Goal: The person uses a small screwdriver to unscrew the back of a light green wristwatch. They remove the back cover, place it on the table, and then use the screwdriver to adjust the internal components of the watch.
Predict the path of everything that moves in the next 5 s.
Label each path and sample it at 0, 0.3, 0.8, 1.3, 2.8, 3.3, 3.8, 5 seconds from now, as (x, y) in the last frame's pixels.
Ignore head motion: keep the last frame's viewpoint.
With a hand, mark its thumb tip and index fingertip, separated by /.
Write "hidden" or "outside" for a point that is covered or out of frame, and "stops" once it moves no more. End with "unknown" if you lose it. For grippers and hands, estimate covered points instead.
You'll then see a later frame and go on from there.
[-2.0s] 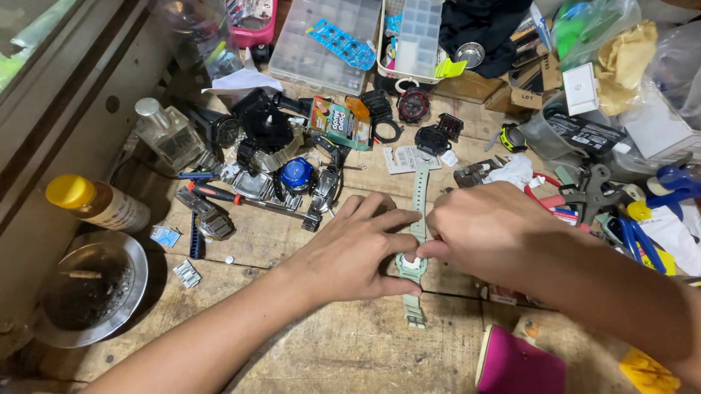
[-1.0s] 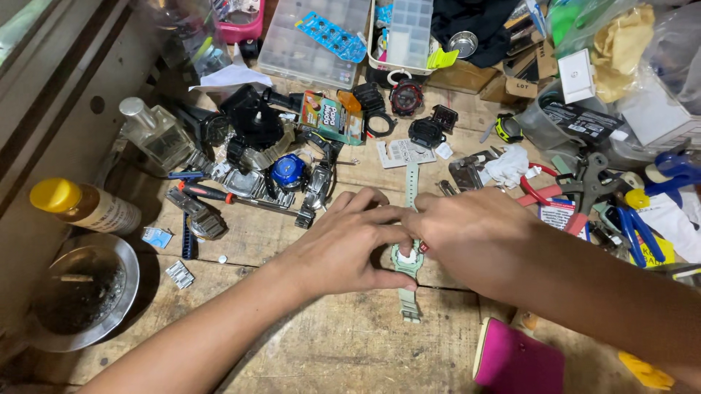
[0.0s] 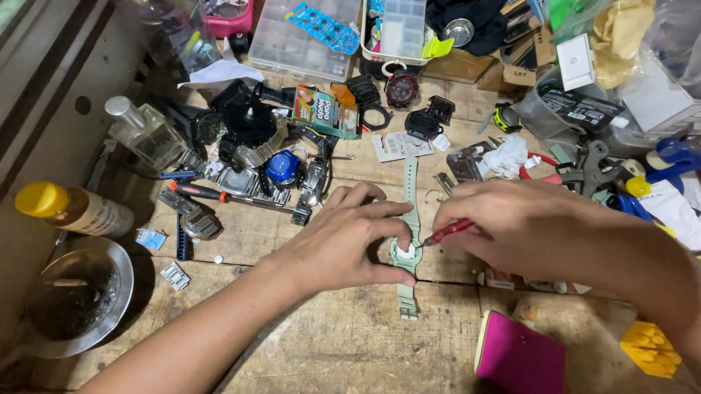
small red metal screwdriver: (449, 230) (502, 205) (525, 200) (508, 219) (505, 223) (483, 232) (476, 232) (469, 236)
left hand: (410, 291)/(403, 252) (413, 291)/(405, 254) (430, 284)/(414, 226) (433, 272)/(399, 232) (442, 299)/(405, 212) (426, 280)/(404, 207) (429, 293)/(398, 216) (424, 299)/(406, 239)
right hand: (455, 241)/(461, 250) (485, 216)/(479, 199) (533, 199)/(512, 195) (513, 219)/(501, 213) (507, 224)/(498, 216) (485, 233)/(473, 224) (477, 237)/(466, 225) (468, 244)/(460, 231)

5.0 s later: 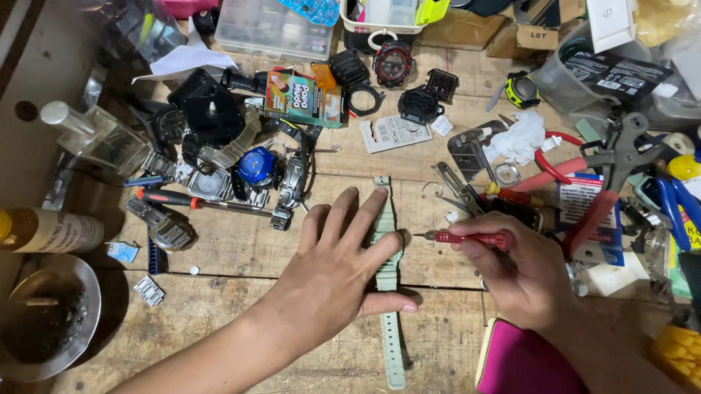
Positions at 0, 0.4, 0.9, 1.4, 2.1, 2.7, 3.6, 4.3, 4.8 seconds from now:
light green wristwatch: (389, 254) (391, 254) (393, 253) (392, 252) (386, 252) (387, 252) (397, 240) (394, 241) (389, 245)
small red metal screwdriver: (468, 238) (480, 232) (493, 225) (469, 238) (468, 235) (500, 222) (526, 227) (519, 230) (470, 273)
left hand: (415, 310)/(395, 242) (394, 299)/(389, 253) (398, 308)/(380, 261) (396, 309)/(381, 259) (395, 311)/(380, 235) (398, 308)/(381, 230) (408, 284)/(400, 214) (407, 281)/(395, 212) (398, 291)/(387, 231)
right hand: (467, 247)/(458, 230) (477, 244)/(469, 226) (498, 227)/(489, 213) (467, 247)/(462, 229) (463, 246)/(458, 228) (499, 226)/(490, 212) (534, 220)/(522, 211) (521, 228)/(507, 220) (464, 282)/(449, 264)

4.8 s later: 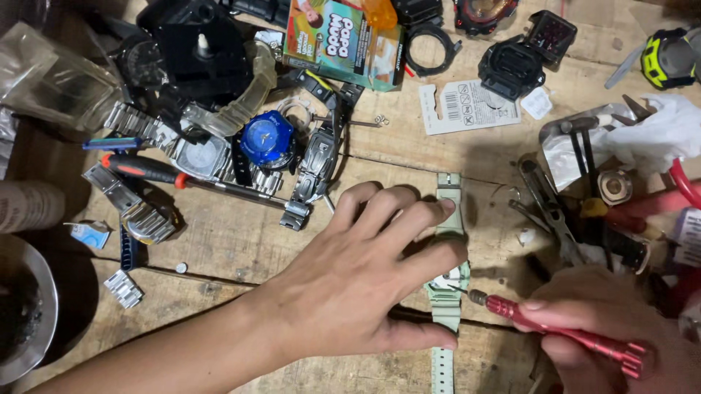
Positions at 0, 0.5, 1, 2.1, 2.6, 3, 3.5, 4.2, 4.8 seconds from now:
light green wristwatch: (448, 277) (440, 289) (439, 289) (437, 293) (438, 292) (439, 290) (440, 286) (442, 288) (450, 286)
small red metal screwdriver: (553, 326) (524, 307) (520, 300) (494, 294) (480, 290) (499, 295) (473, 286) (499, 309) (629, 290)
left hand: (454, 345)/(448, 256) (445, 354)/(459, 258) (444, 355)/(456, 262) (442, 357)/(457, 265) (442, 356)/(452, 267) (441, 355)/(458, 263) (442, 355)/(452, 266) (445, 363)/(454, 270) (451, 366)/(445, 282)
right hand: (543, 338)/(520, 304) (514, 310)/(494, 280) (518, 302)/(499, 279) (481, 318)/(455, 288) (477, 316)/(484, 253) (470, 318)/(478, 244) (481, 306)/(487, 285) (501, 323)/(468, 287) (608, 304)/(601, 274)

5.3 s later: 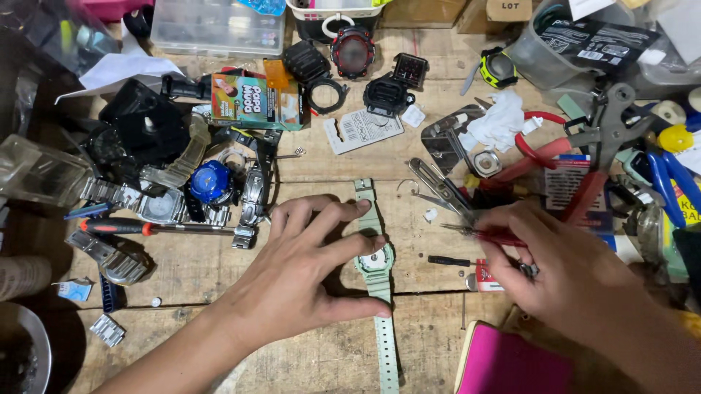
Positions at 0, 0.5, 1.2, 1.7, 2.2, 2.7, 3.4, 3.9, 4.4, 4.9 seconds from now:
small red metal screwdriver: (498, 236) (485, 239) (484, 238) (491, 249) (452, 266) (446, 265) stops
right hand: (486, 255)/(490, 236) (475, 256)/(465, 228) (473, 253)/(466, 227) (477, 264)/(463, 232) (440, 281)/(424, 259) (432, 280)/(418, 259) stops

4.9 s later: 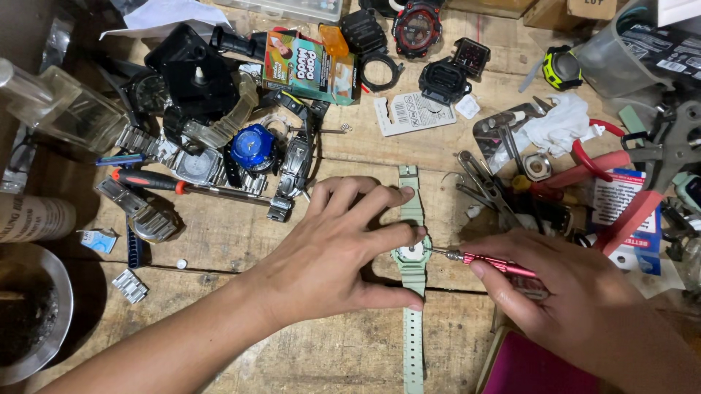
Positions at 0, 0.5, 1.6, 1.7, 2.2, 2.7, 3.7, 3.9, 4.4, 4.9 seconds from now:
small red metal screwdriver: (495, 263) (490, 262) (454, 250) (442, 246) (437, 244) (443, 243) stops
left hand: (419, 314)/(410, 244) (419, 310)/(419, 241) (416, 315)/(396, 253) (414, 314)/(394, 253) (414, 314)/(398, 252) (414, 314)/(395, 252) (414, 315)/(396, 254) stops
right hand: (476, 276)/(465, 253) (475, 268)/(465, 249) (448, 258)/(450, 246) (442, 260)/(449, 248) (452, 265)/(456, 266) (428, 262)/(455, 253) (441, 262)/(457, 248) (436, 245)/(471, 251) (439, 248)/(468, 253) (434, 249)/(456, 252)

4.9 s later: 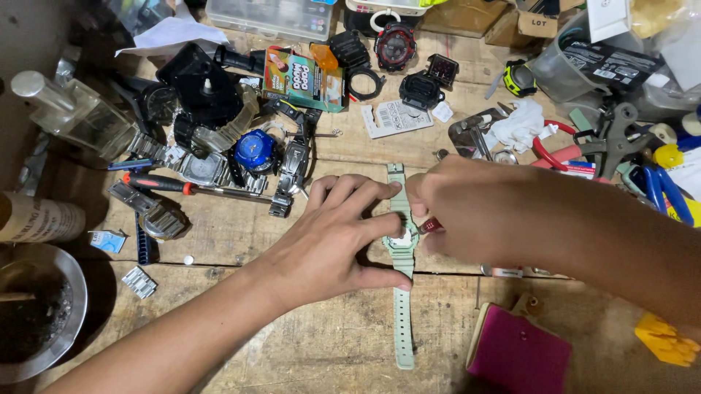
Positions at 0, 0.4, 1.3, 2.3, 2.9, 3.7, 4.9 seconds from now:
light green wristwatch: (401, 236) (402, 237) (395, 235) (404, 255) (397, 257) (397, 246) (400, 246)
small red metal screwdriver: (429, 225) (426, 224) (438, 213) (418, 297) (482, 321) (500, 186) (470, 213)
left hand: (407, 293)/(389, 245) (405, 294)/(389, 246) (392, 292)/(395, 215) (400, 238)/(378, 230) (391, 232)/(384, 212) (412, 288)/(396, 216) (411, 286)/(400, 238)
right hand: (420, 234)/(439, 236) (426, 231)/(441, 233) (432, 221)/(400, 192) (438, 292)/(435, 245) (445, 321)/(449, 289) (480, 202)/(481, 183) (462, 219)/(457, 208)

